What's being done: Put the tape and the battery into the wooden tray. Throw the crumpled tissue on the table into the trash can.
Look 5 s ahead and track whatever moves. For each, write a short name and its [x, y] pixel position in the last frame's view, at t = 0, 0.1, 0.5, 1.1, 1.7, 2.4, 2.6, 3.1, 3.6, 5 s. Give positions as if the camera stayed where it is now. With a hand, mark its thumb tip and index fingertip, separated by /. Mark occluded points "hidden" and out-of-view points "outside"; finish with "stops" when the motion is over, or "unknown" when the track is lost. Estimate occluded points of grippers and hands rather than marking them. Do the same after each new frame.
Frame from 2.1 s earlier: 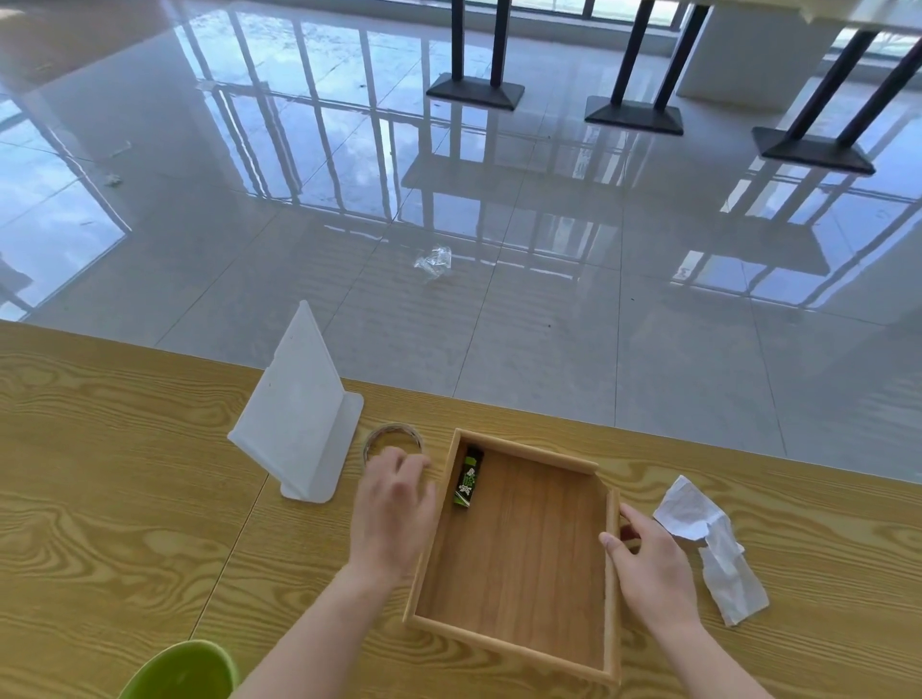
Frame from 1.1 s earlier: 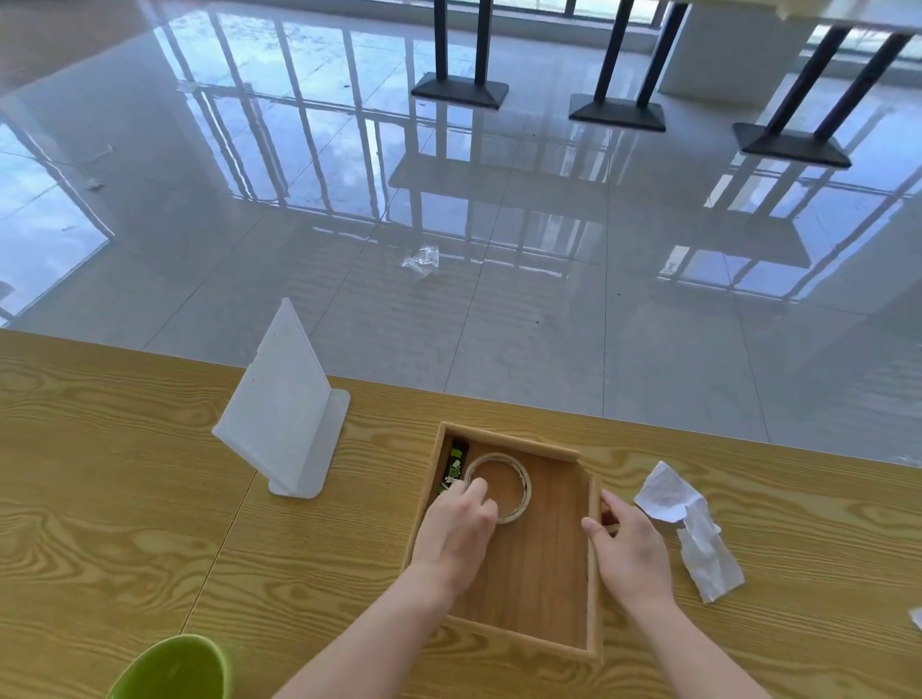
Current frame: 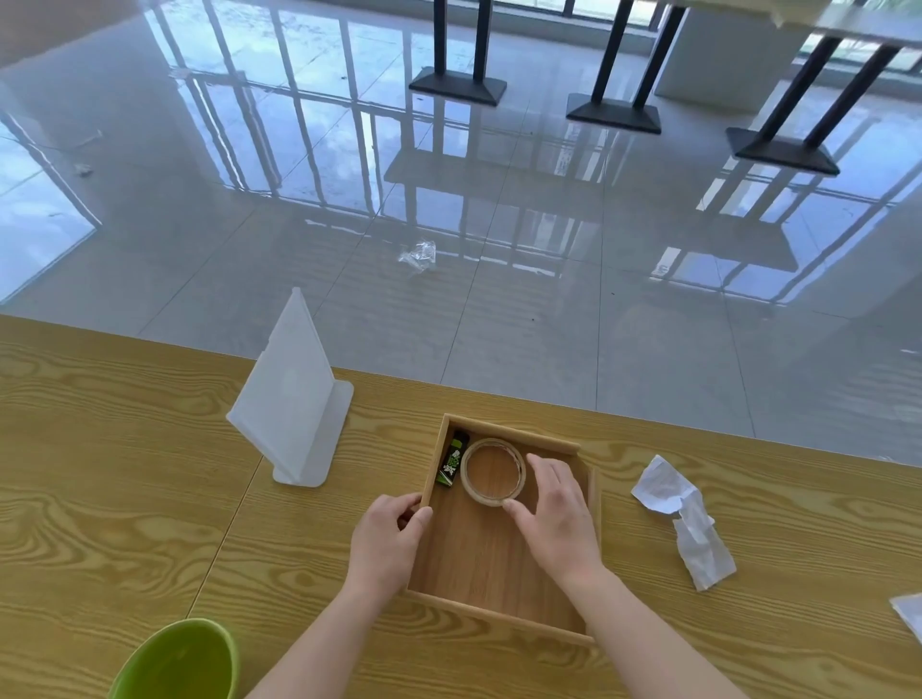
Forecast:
clear tape roll: [493, 471] [492, 471] [486, 467] [412, 418] stops
wooden tray: [504, 529] [505, 526] [505, 527] [505, 526] [435, 472] [430, 464] stops
long crumpled white tissue: [703, 545] [703, 545] [703, 545] [703, 545] [703, 545] [703, 545] [703, 545] [703, 545] [703, 545] [723, 557]
left hand: [426, 503]/[422, 488] [427, 502]/[422, 489] [426, 503]/[422, 488] [418, 529]/[412, 509] [349, 484]/[343, 479] [343, 477]/[337, 467] [343, 477]/[336, 468] [382, 507]/[372, 461] [502, 550]/[493, 495] [725, 591]/[714, 580]
right hand: [504, 499]/[530, 450] [503, 501]/[532, 454] [490, 491]/[508, 443] [583, 540]/[599, 514] [508, 475]/[520, 451] [501, 467]/[512, 445] [500, 467]/[513, 444] [510, 483]/[527, 454] [604, 545]/[623, 511] outside

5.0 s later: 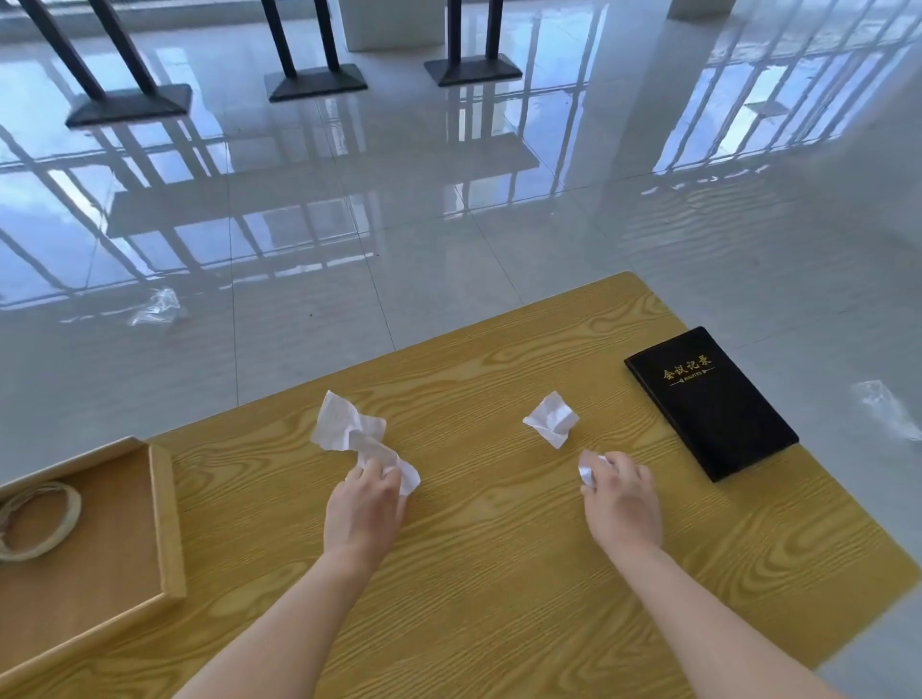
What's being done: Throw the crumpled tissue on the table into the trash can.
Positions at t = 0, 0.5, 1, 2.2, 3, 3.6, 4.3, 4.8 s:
long crumpled white tissue: [389, 464] [418, 495] [484, 623] outside outside outside hidden hidden
crumpled white tissue: [592, 468] [581, 508] outside outside outside hidden hidden hidden
left hand: [395, 491]/[390, 487] [399, 519]/[398, 543] [457, 637]/[451, 660] outside outside outside outside outside
right hand: [587, 486]/[584, 464] [581, 510]/[573, 493] [628, 675]/[619, 639] outside outside outside outside outside/[744, 694]

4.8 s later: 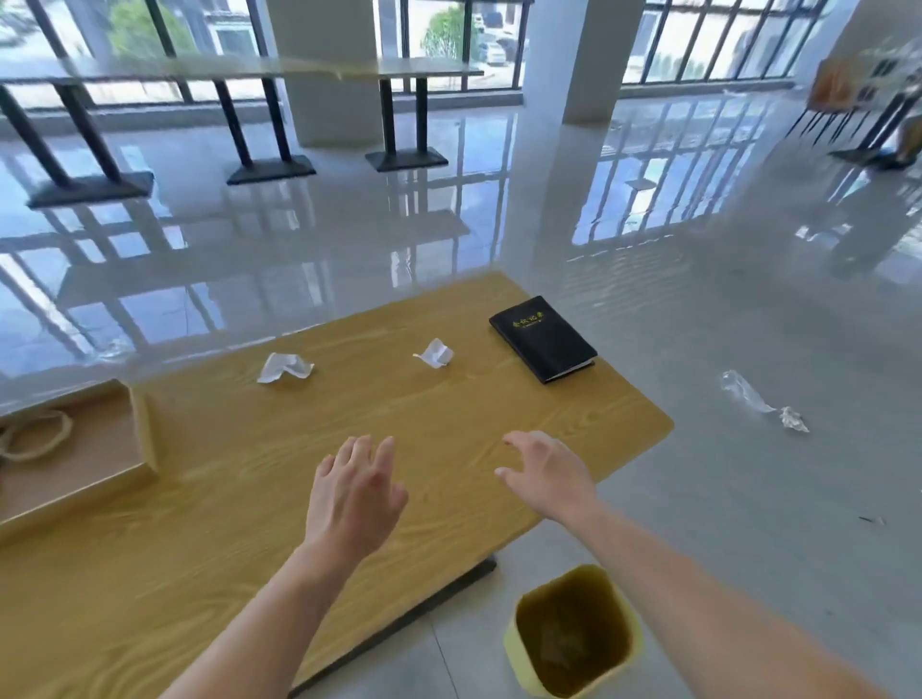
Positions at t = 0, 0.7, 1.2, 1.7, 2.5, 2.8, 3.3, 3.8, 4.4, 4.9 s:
crumpled white tissue: [285, 368] [285, 368] [285, 368] [285, 368] [326, 371] [333, 375] [357, 408] [473, 434] [605, 556] [563, 618]
small crumpled white tissue: [434, 353] [434, 353] [422, 360] [417, 366] [398, 366] [406, 372] [437, 420] [547, 460] [684, 566] [623, 630]
left hand: [401, 477]/[387, 434] [289, 396]/[274, 371] [294, 368]/[283, 349] [295, 367]/[294, 363] [325, 386]/[338, 372] [333, 386]/[347, 374] [356, 424]/[371, 412] [473, 457]/[490, 442] [620, 593]/[628, 571] [565, 625]/[578, 626]
right hand: [497, 465]/[505, 434] [398, 386]/[408, 365] [416, 353]/[422, 342] [414, 362]/[413, 356] [398, 360]/[396, 363] [403, 366]/[405, 369] [438, 419]/[438, 424] [553, 463]/[555, 475] [688, 565]/[704, 590] [628, 641]/[640, 653]

